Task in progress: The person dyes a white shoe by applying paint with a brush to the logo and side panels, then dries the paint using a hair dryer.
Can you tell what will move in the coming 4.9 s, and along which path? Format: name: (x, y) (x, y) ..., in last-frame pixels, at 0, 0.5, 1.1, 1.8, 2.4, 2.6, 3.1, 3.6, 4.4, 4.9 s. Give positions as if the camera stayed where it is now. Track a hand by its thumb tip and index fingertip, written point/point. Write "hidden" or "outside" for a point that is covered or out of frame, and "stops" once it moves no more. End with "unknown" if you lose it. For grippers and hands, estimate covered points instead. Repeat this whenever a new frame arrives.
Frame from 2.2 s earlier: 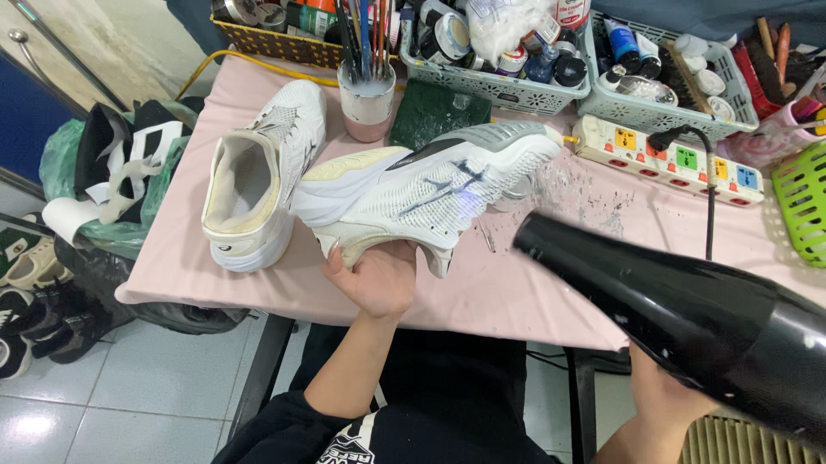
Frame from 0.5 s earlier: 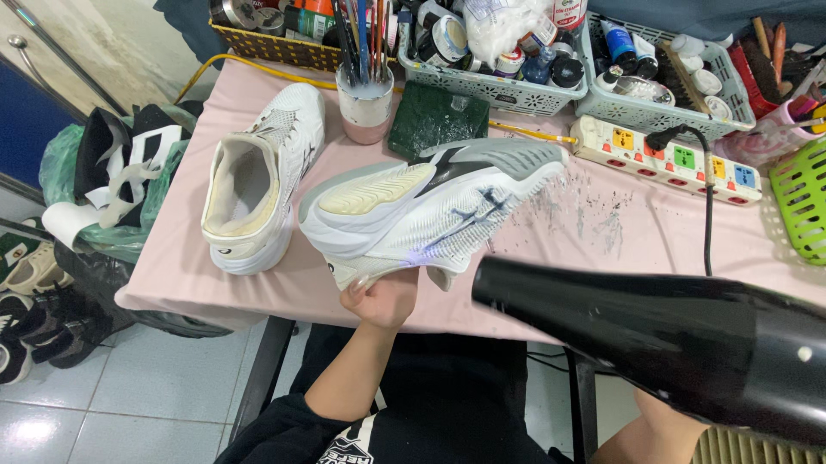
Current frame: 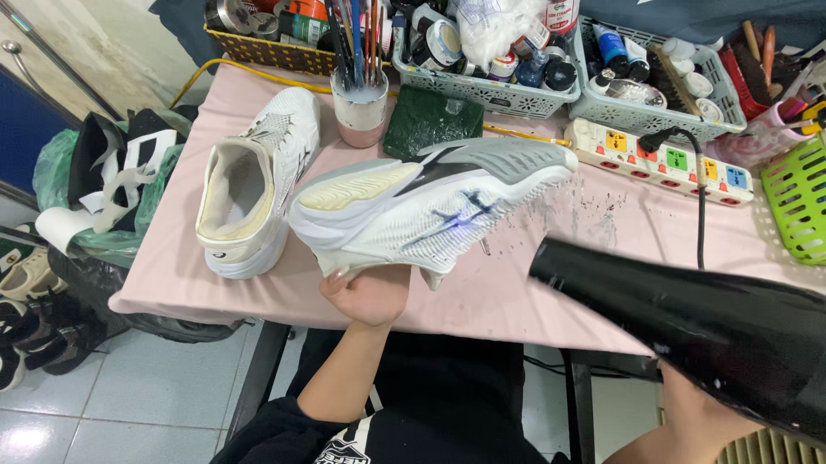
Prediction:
white sneaker with grey and cream sole: (423, 209) (425, 204) (407, 206) (416, 207) (420, 208) (417, 212) (421, 214) (417, 209) (413, 207) (404, 208)
black hair dryer: (710, 333) (713, 329) (678, 330) (699, 312) (693, 333) (696, 333) (698, 314) (689, 312) (695, 310) (671, 324)
left hand: (336, 272)/(359, 206) (331, 263)/(364, 199) (369, 294)/(369, 221) (349, 296)/(359, 216) (330, 278)/(359, 209) (349, 292)/(357, 214) (359, 297)/(371, 220) (361, 296)/(364, 217) (344, 289)/(353, 210) (386, 310)/(380, 244)
right hand: (666, 331)/(786, 353) (656, 331)/(767, 343) (623, 328)/(708, 312) (639, 324)/(746, 317) (640, 326)/(744, 325) (637, 325)/(741, 324) (638, 313)/(752, 321) (626, 322)/(733, 313) (635, 317)/(713, 303) (612, 330)/(663, 300)

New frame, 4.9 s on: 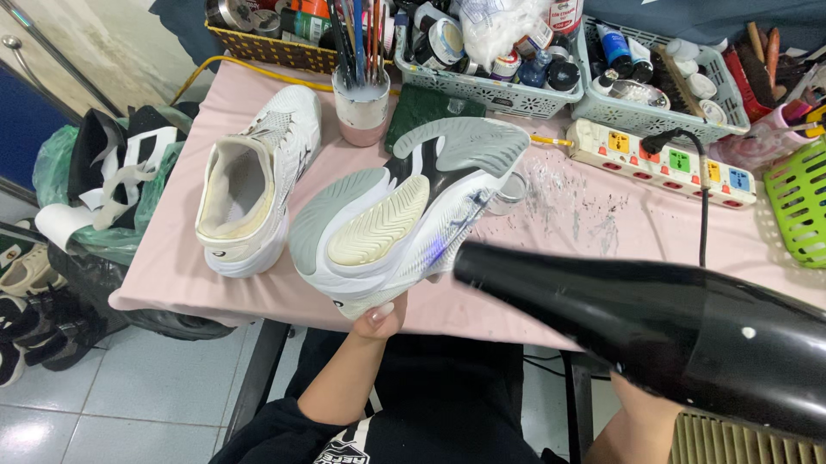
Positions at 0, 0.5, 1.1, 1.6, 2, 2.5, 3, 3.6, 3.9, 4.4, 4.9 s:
white sneaker with grey and cream sole: (404, 209) (409, 210) (414, 206) (410, 172) (373, 136) (383, 170) (405, 188) (403, 188) (409, 191) (432, 193) (431, 194)
black hair dryer: (671, 329) (688, 287) (710, 236) (632, 219) stops
thin clear-handled paintbrush: hidden hidden (482, 237) (482, 237) (480, 224) (478, 207) (642, 176) (606, 166) (612, 200) (590, 231) (568, 254)
left hand: (385, 311)/(379, 245) (383, 303)/(380, 233) (332, 269)/(346, 203) (295, 180)/(342, 139) (268, 92)/(336, 86) (326, 81)/(379, 88) (358, 98)/(404, 106) (353, 110)/(391, 100) (364, 110)/(402, 105) (389, 118)/(427, 110) (393, 126)/(427, 118)
right hand: (611, 332)/(662, 302) (624, 313)/(686, 290) (660, 277)/(714, 269) (638, 256)/(663, 252) (472, 247)/(494, 247) (484, 247)/(484, 222) (657, 175)/(624, 176) (616, 155)/(591, 170) (691, 206)/(644, 205) (641, 253)/(613, 244) (558, 243)/(563, 246)

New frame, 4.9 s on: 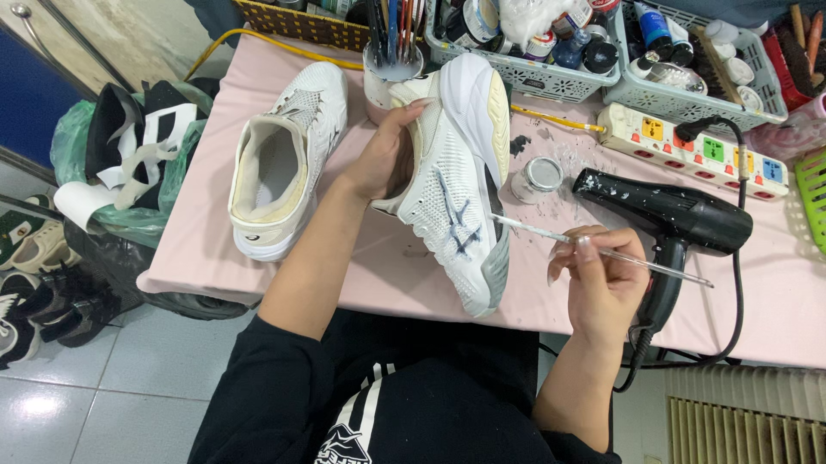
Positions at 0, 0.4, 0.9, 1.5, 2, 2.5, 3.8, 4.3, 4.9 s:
thin clear-handled paintbrush: (601, 251) (585, 267) (587, 286) (586, 280) (611, 265) (605, 231) (599, 246) (605, 258) (594, 263)
right hand: (585, 239)/(591, 241) (552, 246)/(572, 251) (547, 256)/(568, 264) (546, 248)/(570, 256) (581, 234)/(600, 244) (566, 202)/(582, 216) (564, 217)/(580, 230) (574, 226)/(587, 238) (554, 228)/(567, 244)

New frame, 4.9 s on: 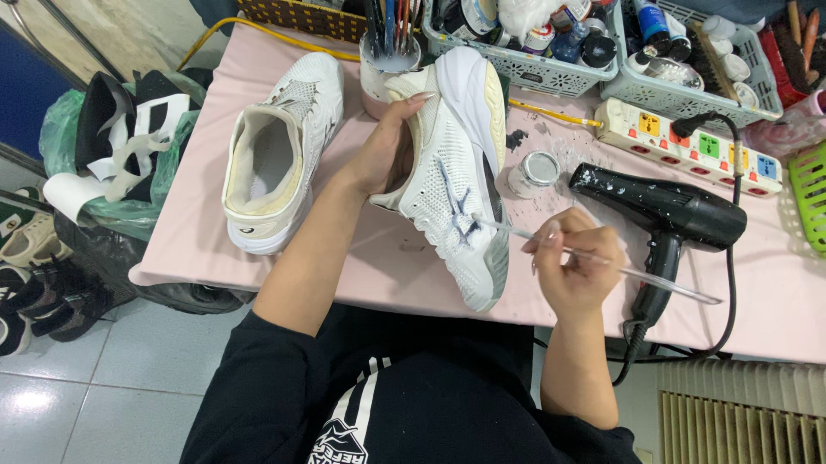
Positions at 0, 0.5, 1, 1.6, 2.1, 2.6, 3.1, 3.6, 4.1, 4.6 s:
thin clear-handled paintbrush: (596, 259) (592, 250) (604, 236) (608, 219) (615, 152) (627, 174) (575, 320) (548, 301) (560, 297) (539, 260)
left hand: (418, 100)/(456, 102) (418, 102)/(455, 102) (417, 101)/(454, 100) (416, 99)/(455, 99) (411, 90)/(448, 95) (412, 89)/(445, 96) (410, 89)/(448, 97) (408, 87)/(449, 98) (410, 87)/(448, 97) (416, 90)/(456, 102)
right hand: (554, 224)/(567, 240) (549, 213)/(564, 232) (567, 201)/(581, 217) (577, 191)/(588, 206) (582, 144)/(593, 153) (613, 154)/(617, 168) (534, 267)/(554, 277) (511, 255)/(529, 262) (513, 249)/(530, 255) (503, 228)/(517, 233)

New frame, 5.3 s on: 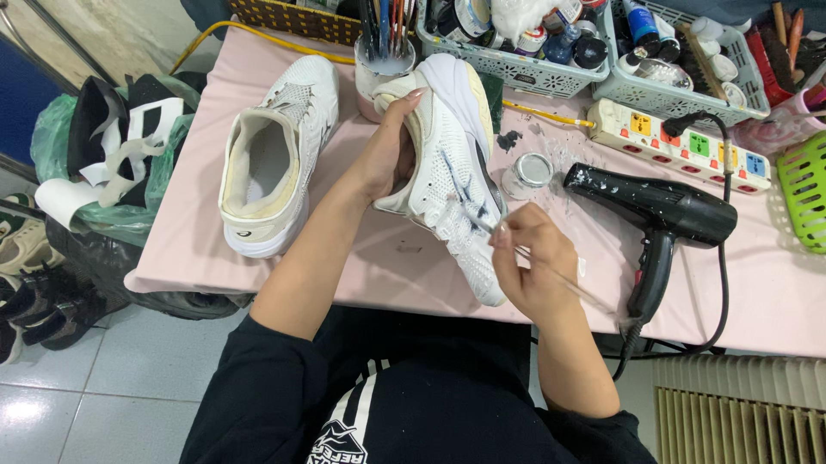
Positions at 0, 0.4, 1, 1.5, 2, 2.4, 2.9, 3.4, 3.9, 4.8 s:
white sneaker with grey and cream sole: (449, 178) (451, 178) (456, 165) (425, 122) (418, 187) (419, 198) stops
thin clear-handled paintbrush: (539, 262) (542, 257) (666, 194) (581, 162) (641, 304) (543, 332) (543, 330) (528, 345) (523, 339) (585, 332)
left hand: (413, 95)/(453, 105) (417, 95)/(454, 109) (394, 83)/(433, 83) (323, 84)/(362, 55) (310, 231)/(322, 179) (311, 259)/(319, 198) (321, 269)/(325, 215) (326, 271)/(330, 220) (329, 273)/(328, 225) (324, 266)/(328, 220)
right hand: (503, 224)/(517, 232) (497, 215)/(512, 221) (676, 178)/(675, 195) (555, 156)/(569, 161) (668, 308)/(685, 315) (536, 311)/(555, 316) (525, 298)/(517, 301) (514, 322)/(528, 331) (501, 306)/(496, 320) (582, 298)/(595, 307)

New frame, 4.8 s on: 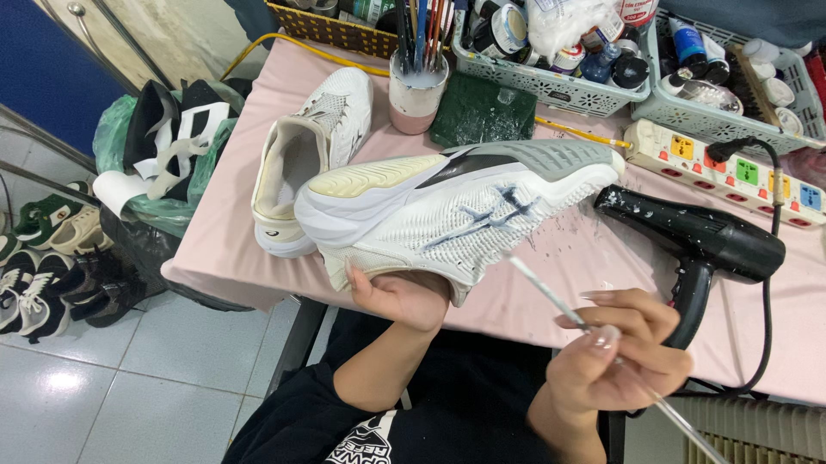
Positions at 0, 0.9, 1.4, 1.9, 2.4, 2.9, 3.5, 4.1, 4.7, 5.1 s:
thin clear-handled paintbrush: (613, 354) (615, 357) (635, 351) (589, 355) (624, 344) (628, 346) (685, 344) (669, 342) (565, 359) (596, 358)
left hand: (354, 269)/(360, 225) (353, 269)/(357, 227) (358, 261)/(369, 217) (369, 265)/(381, 220) (369, 269)/(373, 226) (369, 270)/(373, 227) (363, 272)/(370, 223) (363, 274)/(368, 226) (382, 290)/(390, 230) (376, 284)/(383, 226)
right hand: (612, 319)/(626, 329) (590, 304)/(581, 326) (596, 289)/(615, 304) (541, 310)/(555, 315) (583, 293)/(603, 306) (588, 296)/(606, 311) (667, 296)/(681, 314) (634, 283)/(651, 302) (535, 310)/(553, 350) (560, 314)/(572, 325)

